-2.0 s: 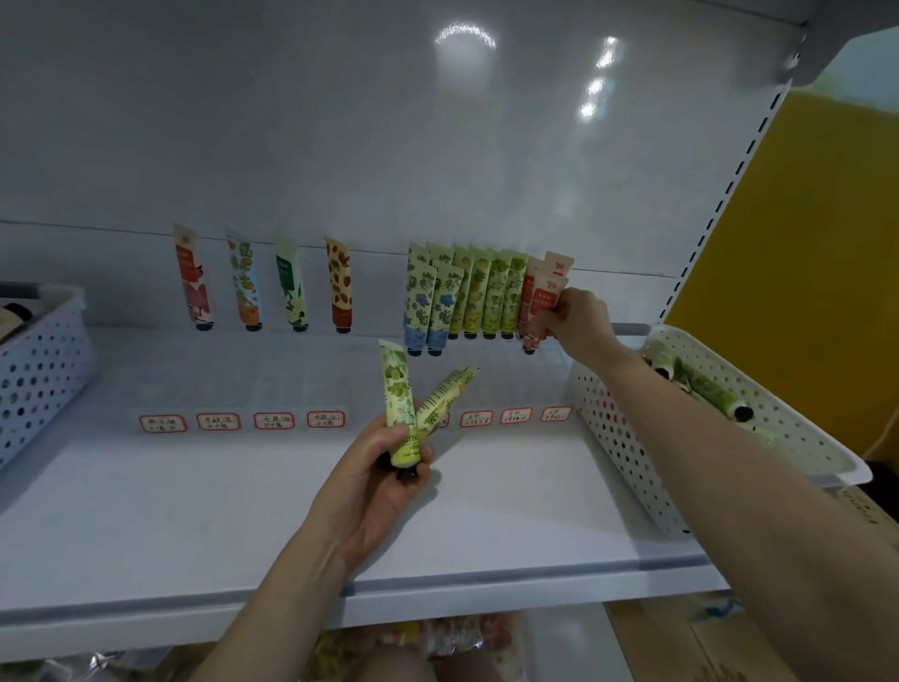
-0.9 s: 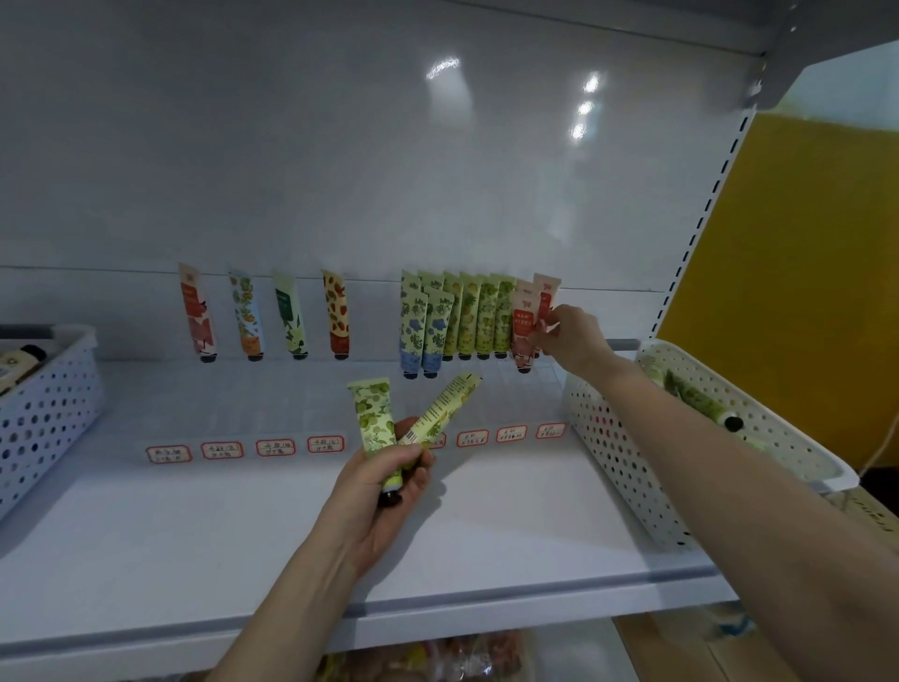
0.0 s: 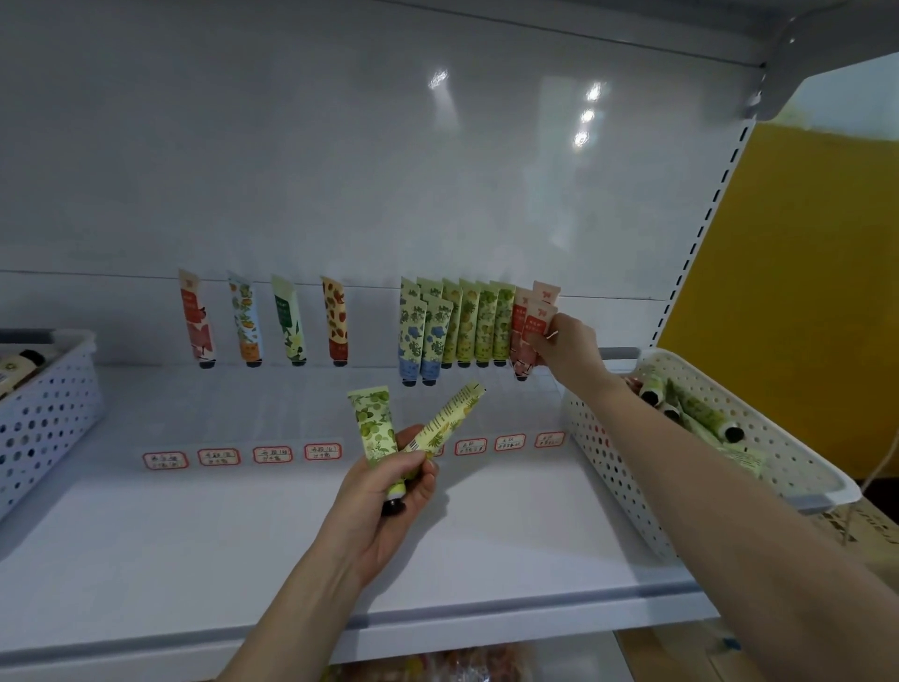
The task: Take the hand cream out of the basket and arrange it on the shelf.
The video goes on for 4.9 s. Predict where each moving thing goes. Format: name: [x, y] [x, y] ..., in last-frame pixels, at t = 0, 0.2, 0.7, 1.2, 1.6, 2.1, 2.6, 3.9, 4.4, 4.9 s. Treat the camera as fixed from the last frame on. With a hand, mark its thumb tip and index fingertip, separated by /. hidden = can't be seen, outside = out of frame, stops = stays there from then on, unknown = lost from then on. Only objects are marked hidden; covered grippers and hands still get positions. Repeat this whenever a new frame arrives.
yellow-green pineapple hand cream tube: [447, 420] [448, 421] [439, 417] [448, 397] [466, 425] [510, 319] [457, 333] [456, 339] [455, 342] [454, 347]
green leaf-patterned hand cream tube: [378, 436] [379, 438] [369, 430] [387, 428] [400, 449] [359, 440] [359, 422] [373, 426] [400, 423] [450, 423]
left hand: [429, 452]/[434, 429] [428, 453]/[435, 429] [422, 442]/[427, 430] [429, 416]/[454, 429] [441, 437]/[470, 452] [394, 429]/[396, 453] [389, 441]/[384, 426] [393, 460]/[391, 428] [432, 455]/[398, 421] [457, 474]/[444, 452]
right hand: [532, 332]/[535, 338] [533, 331]/[531, 338] [534, 338]/[536, 344] [514, 331]/[498, 342] [474, 412]/[476, 409] [517, 316]/[528, 335] [463, 325]/[472, 346] [457, 331]/[468, 348] [423, 360]/[431, 373] [463, 394]/[458, 395]

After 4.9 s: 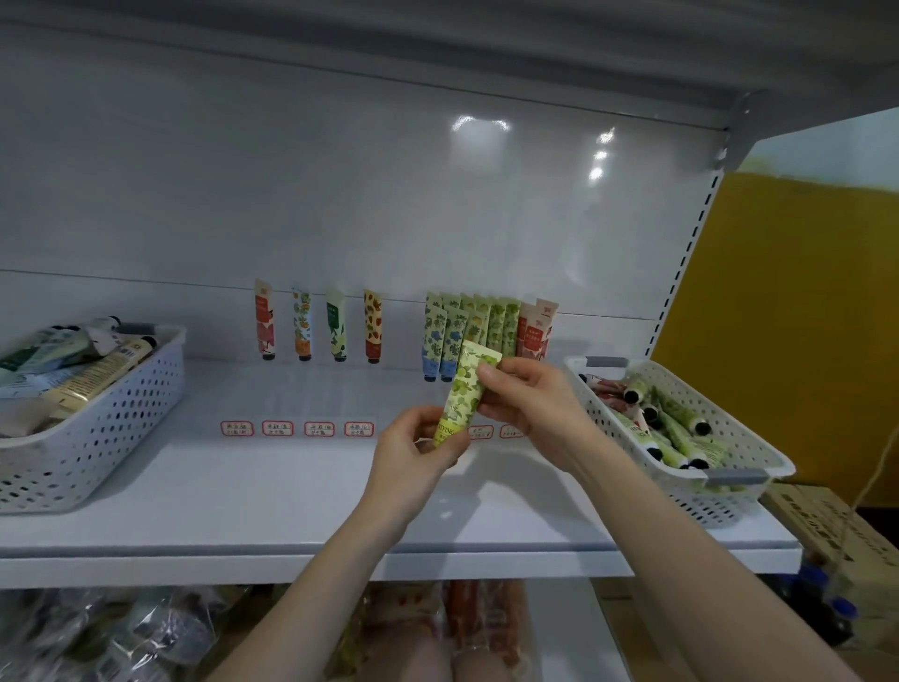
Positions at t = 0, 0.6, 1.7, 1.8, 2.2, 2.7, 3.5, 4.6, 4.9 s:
green leaf-patterned hand cream tube: [464, 394] [532, 354] [500, 345] stops
left hand: [468, 432]/[458, 414] [485, 478]/[467, 489] [482, 476]/[466, 487] [482, 476]/[465, 488] [484, 475]/[468, 486] stops
right hand: [474, 372]/[470, 374] [535, 344]/[542, 353] [508, 336]/[509, 348] [508, 337]/[510, 349] [506, 336]/[506, 347] [504, 338]/[505, 336] [509, 339]/[508, 351] [505, 337]/[505, 349] [500, 346]/[503, 352]

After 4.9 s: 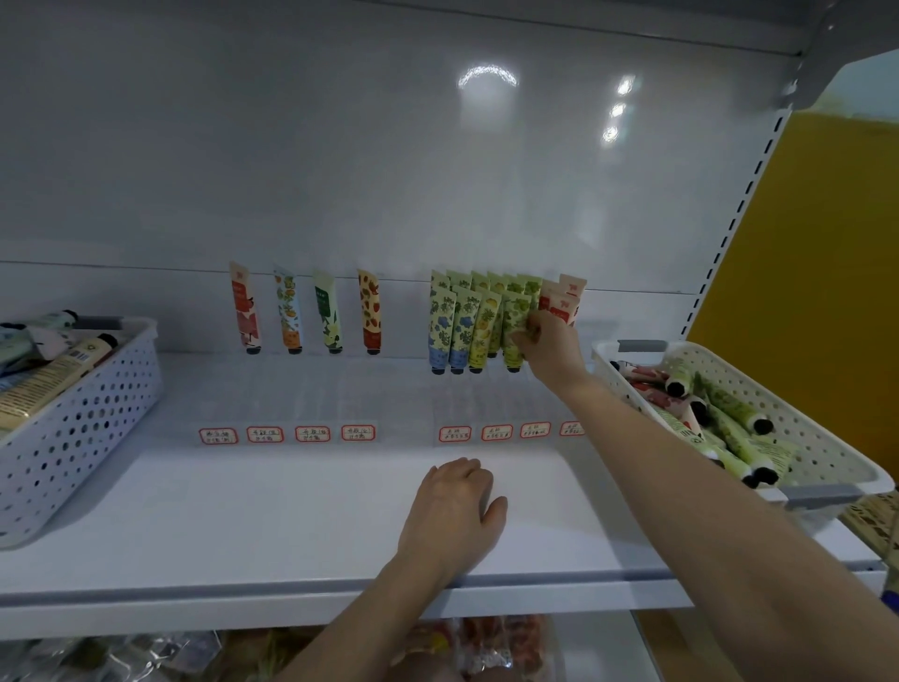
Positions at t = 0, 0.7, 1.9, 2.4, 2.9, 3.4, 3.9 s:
green leaf-patterned hand cream tube: hidden hidden hidden hidden hidden [755, 405] [732, 341]
pink and red hand cream tube: hidden hidden hidden hidden hidden [712, 446] [647, 382]
left hand: [505, 487]/[489, 493] [502, 486]/[486, 494] [622, 414]/[601, 426] [732, 426]/[656, 376] [719, 425]/[681, 402] [727, 414]/[714, 410] [675, 318]/[665, 307]
right hand: [518, 331]/[523, 339] [527, 332]/[530, 344] [749, 374]/[756, 385] [733, 444]/[789, 452] [745, 434]/[786, 447] [761, 419]/[773, 442] [754, 375]/[717, 367]

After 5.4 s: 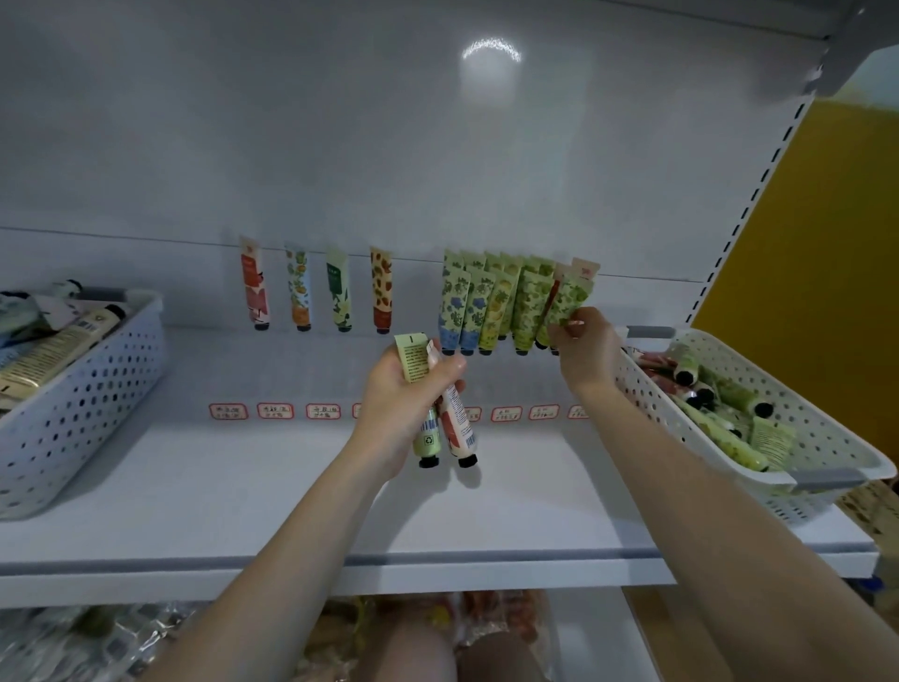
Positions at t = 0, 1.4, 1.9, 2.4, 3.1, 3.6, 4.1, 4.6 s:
green leaf-patterned hand cream tube: [562, 305] [547, 313] stops
pink and red hand cream tube: [452, 413] [467, 415] [461, 415] [469, 396] [526, 454] [538, 436] [655, 266] [614, 279]
yellow-green pineapple hand cream tube: [420, 399] [427, 407] [421, 406] [416, 394] [428, 387] [451, 387] [454, 425] [455, 429]
left hand: [461, 353]/[448, 344] [466, 363]/[454, 349] [459, 363]/[447, 349] [451, 350]/[449, 338] [462, 322]/[463, 315] [492, 341]/[481, 328] [469, 369]/[471, 381] [471, 376]/[472, 387]
right hand: [557, 324]/[561, 324] [559, 322]/[555, 322] [552, 327]/[550, 331] [560, 315]/[554, 319] [511, 433]/[470, 432] [505, 429]/[504, 413] [635, 271]/[635, 290] [603, 282]/[602, 293]

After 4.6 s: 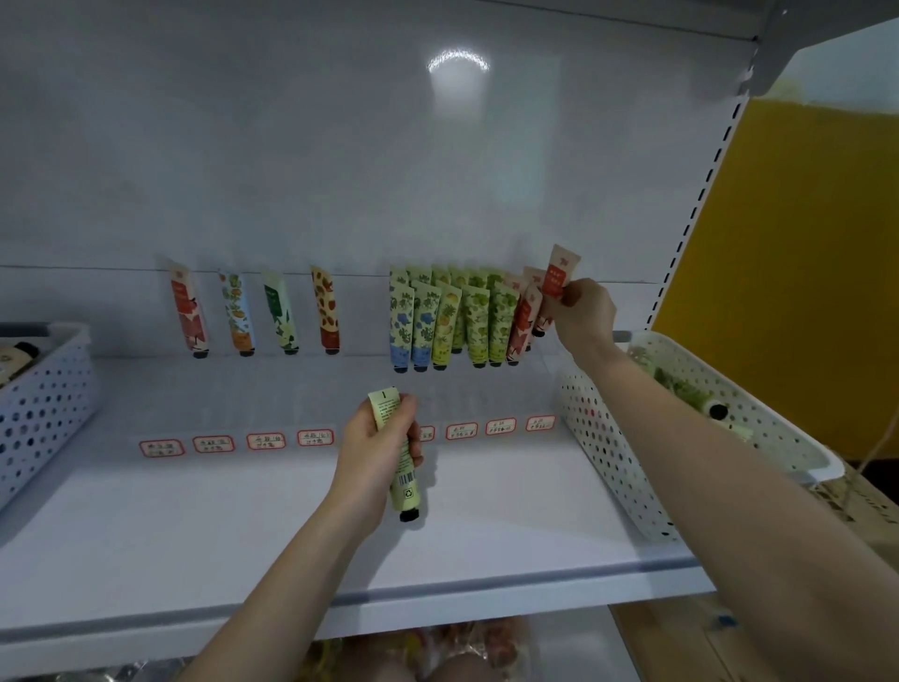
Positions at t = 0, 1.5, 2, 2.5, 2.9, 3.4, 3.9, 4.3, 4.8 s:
pink and red hand cream tube: [553, 288] [538, 327] stops
yellow-green pineapple hand cream tube: [398, 454] [388, 456] [387, 460] [384, 458] [389, 425] [405, 405] [414, 436] [474, 391] [468, 318]
left hand: [414, 397]/[415, 408] [402, 400]/[405, 412] [402, 405]/[404, 417] [400, 402]/[400, 414] [390, 360]/[411, 363] [353, 328]/[399, 324] [390, 373]/[401, 353] [394, 423]/[399, 402] [375, 475]/[381, 484]
right hand: [551, 290]/[552, 301] [531, 299]/[542, 314] [531, 293]/[535, 306] [536, 290]/[536, 288] [528, 292]/[520, 306] [423, 454]/[414, 446] [442, 448]/[416, 444] [471, 405]/[477, 400] [470, 322]/[478, 337]

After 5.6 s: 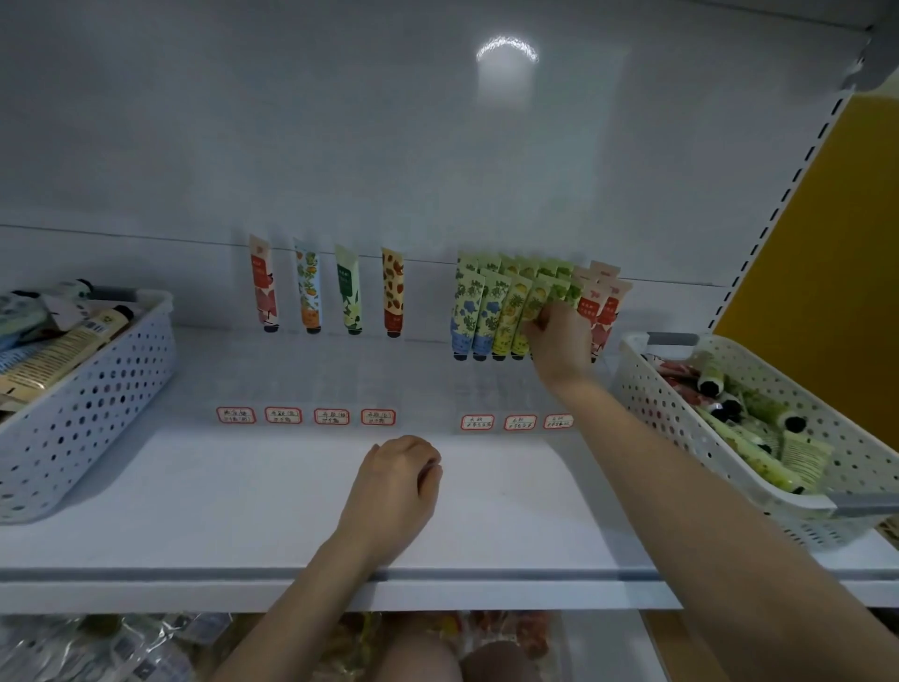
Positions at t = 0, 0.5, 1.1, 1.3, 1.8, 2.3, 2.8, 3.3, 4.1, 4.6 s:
green patterned hand cream tube: hidden hidden hidden hidden hidden hidden hidden [742, 399] [682, 305] [536, 365]
pale pink hand cream tube: hidden hidden hidden hidden hidden hidden hidden hidden [693, 353] [548, 441]
green leaf-patterned hand cream tube: hidden hidden hidden hidden hidden hidden hidden hidden [844, 356] [629, 398]
left hand: [434, 457]/[442, 457] [437, 457]/[443, 458] [439, 457]/[445, 460] [448, 458]/[443, 483] [658, 412]/[648, 388] [755, 382]/[715, 376] [743, 418]/[698, 391] [713, 385]/[708, 399] [699, 330]/[693, 330] [561, 407]/[551, 383]
right hand: [533, 324]/[538, 333] [531, 323]/[535, 337] [532, 336]/[538, 350] [557, 330]/[559, 333] [767, 369]/[770, 365] [786, 431]/[836, 447] [761, 445]/[823, 451] [766, 445]/[822, 450] [875, 327]/[871, 331] [655, 372]/[648, 346]

